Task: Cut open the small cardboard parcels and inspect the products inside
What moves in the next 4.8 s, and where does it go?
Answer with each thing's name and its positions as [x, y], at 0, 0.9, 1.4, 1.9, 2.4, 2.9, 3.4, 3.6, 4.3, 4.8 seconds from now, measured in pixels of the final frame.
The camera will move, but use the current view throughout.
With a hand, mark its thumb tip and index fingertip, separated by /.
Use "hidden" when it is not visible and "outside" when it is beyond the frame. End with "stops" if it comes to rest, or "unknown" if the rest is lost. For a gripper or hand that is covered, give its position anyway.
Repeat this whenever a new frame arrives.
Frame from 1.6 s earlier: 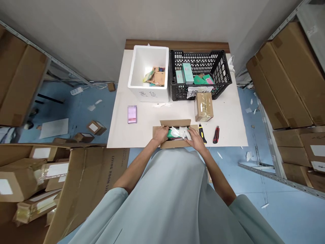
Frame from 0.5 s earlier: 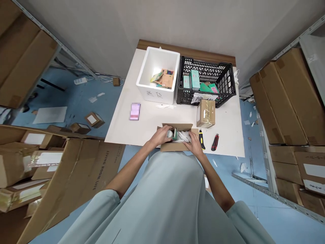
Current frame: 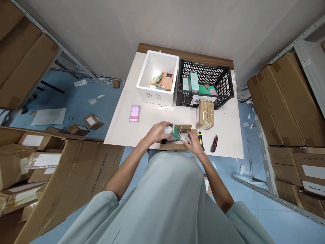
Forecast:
green and pink product carton: [172, 132] [180, 127] [176, 126] [173, 125] [176, 121] [177, 124] [174, 123] [174, 121] [185, 117] [198, 102]
left hand: [171, 136]/[172, 125] [178, 127]/[173, 110] [171, 123]/[176, 127] [174, 123]/[173, 123] [182, 121]/[174, 116] [176, 119]/[180, 121] [178, 120]/[176, 121] [179, 120]/[175, 118] [184, 118]/[178, 113] [199, 109]/[194, 105]
right hand: [182, 141]/[185, 130] [177, 139]/[185, 126] [182, 134]/[178, 133] [182, 130]/[179, 129] [175, 136]/[181, 124] [185, 132]/[181, 128] [186, 131]/[186, 128] [179, 135]/[185, 127] [191, 127]/[192, 123] [203, 107]/[206, 107]

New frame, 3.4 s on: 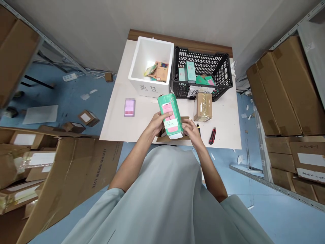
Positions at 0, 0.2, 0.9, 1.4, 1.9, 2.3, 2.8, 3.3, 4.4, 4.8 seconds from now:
open cardboard box with packing paper: [174, 137] [174, 137] [174, 137] [174, 137] [174, 137] [174, 137] [172, 132] [183, 143] [201, 213] hidden
green and pink product carton: [171, 116] [170, 114] [182, 109] [196, 93] [197, 75] stops
left hand: [173, 113]/[172, 113] [175, 112]/[170, 110] [180, 110]/[174, 106] [195, 100]/[190, 96] [197, 80]/[193, 75] [151, 122]/[149, 124] [165, 130]/[161, 129] [175, 137]/[174, 133] [208, 195]/[209, 192] [196, 137]/[195, 138]
right hand: [182, 124]/[183, 120] [175, 128]/[182, 119] [187, 119]/[189, 115] [200, 97]/[203, 98] [209, 78]/[210, 78] [193, 128]/[194, 128] [189, 132]/[188, 129] [195, 157]/[198, 152] [213, 233]/[214, 229] [208, 136]/[215, 134]

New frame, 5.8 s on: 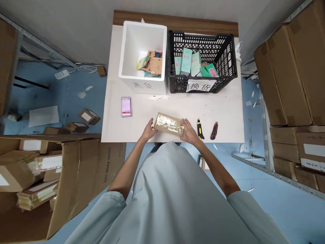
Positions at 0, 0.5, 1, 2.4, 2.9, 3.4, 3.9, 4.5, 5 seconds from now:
small taped cardboard parcel: [169, 125] [170, 128] [168, 127] [167, 132] [166, 130] [167, 126] [172, 125] [173, 126] [160, 126]
left hand: [158, 130]/[156, 118] [159, 135]/[160, 130] [154, 129]/[156, 128] [149, 133]/[151, 132] [154, 139]/[155, 135] [153, 131]/[154, 130] [161, 137]/[163, 136] [165, 138]/[165, 134] [146, 133]/[145, 133]
right hand: [181, 135]/[178, 124] [178, 136]/[181, 129] [180, 130]/[180, 129] [185, 133]/[183, 133] [177, 136]/[177, 134] [178, 129]/[179, 129] [187, 132]/[187, 132] [187, 132]/[188, 134] [167, 135]/[166, 135]

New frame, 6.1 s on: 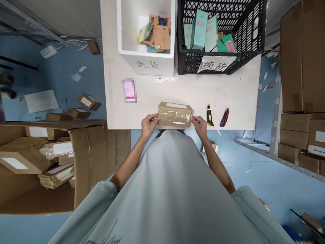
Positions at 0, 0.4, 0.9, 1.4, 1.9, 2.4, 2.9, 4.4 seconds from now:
small taped cardboard parcel: [175, 115] [175, 118] [175, 118] [173, 119] [174, 119] [174, 118] [175, 118] [168, 119]
yellow and black utility knife: [210, 116] [210, 116] [208, 112] [181, 116] [168, 119] [166, 118] [183, 118] [193, 126]
left hand: [160, 118]/[159, 115] [160, 119]/[159, 115] [161, 121]/[162, 117] [162, 122]/[163, 117] [164, 122]/[165, 117] [164, 122]/[165, 116] [162, 120]/[163, 115] [151, 119]/[150, 114]
right hand: [190, 118]/[189, 118] [195, 114]/[193, 116] [206, 117]/[210, 110] [177, 118]/[179, 115] [167, 122]/[169, 117] [166, 120]/[169, 116] [186, 119]/[186, 117] [186, 121]/[188, 121]

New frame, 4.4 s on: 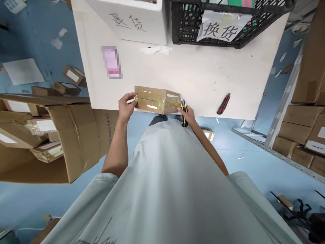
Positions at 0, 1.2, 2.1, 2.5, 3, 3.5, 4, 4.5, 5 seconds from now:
small taped cardboard parcel: [157, 101] [168, 99] [169, 102] [169, 103] [171, 103] [171, 102] [170, 100] stops
yellow and black utility knife: [184, 112] [160, 111] [152, 110] [154, 118] [156, 111] [157, 118] [190, 110] [186, 104] [185, 103]
left hand: [137, 100]/[136, 94] [157, 94]/[157, 91] [156, 96]/[156, 95] [154, 95]/[155, 96] [158, 100]/[159, 94] [158, 94]/[156, 94] [166, 94]/[168, 93] [180, 105]/[184, 101] [181, 106]/[184, 102]
right hand: [178, 106]/[180, 106] [160, 112]/[165, 105] [154, 114]/[160, 104] [157, 126]/[163, 117] [158, 118]/[166, 109] [160, 126]/[164, 117] [187, 111]/[191, 107] [185, 106]/[189, 99] [184, 108]/[190, 100]

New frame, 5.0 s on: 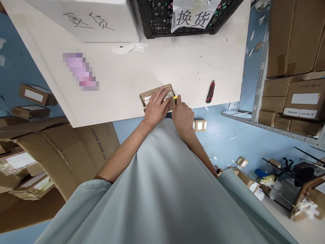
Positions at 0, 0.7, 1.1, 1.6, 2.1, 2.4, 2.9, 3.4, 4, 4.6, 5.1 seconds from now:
small taped cardboard parcel: [158, 99] [157, 99] [158, 99] [156, 100] [150, 104] [141, 102] [162, 99] stops
yellow and black utility knife: [176, 100] [178, 109] [179, 109] [184, 111] [175, 100] [171, 100] [185, 94] [153, 105] [151, 105] [180, 97] [189, 95]
left hand: [172, 103]/[174, 98] [173, 103]/[173, 99] [172, 105]/[174, 102] [169, 106]/[171, 99] [148, 112]/[152, 104] [138, 114]/[128, 102] [147, 106]/[143, 101] [148, 107]/[147, 102] [148, 106]/[147, 102] stops
right hand: [175, 105]/[179, 95] [178, 113]/[181, 104] [179, 113]/[182, 105] [182, 113]/[185, 108] [170, 92]/[173, 97] [168, 93]/[170, 98] [179, 97]/[181, 96] [154, 109]/[155, 104] [156, 106]/[153, 103] [179, 99]/[179, 99] [188, 98]/[186, 96]

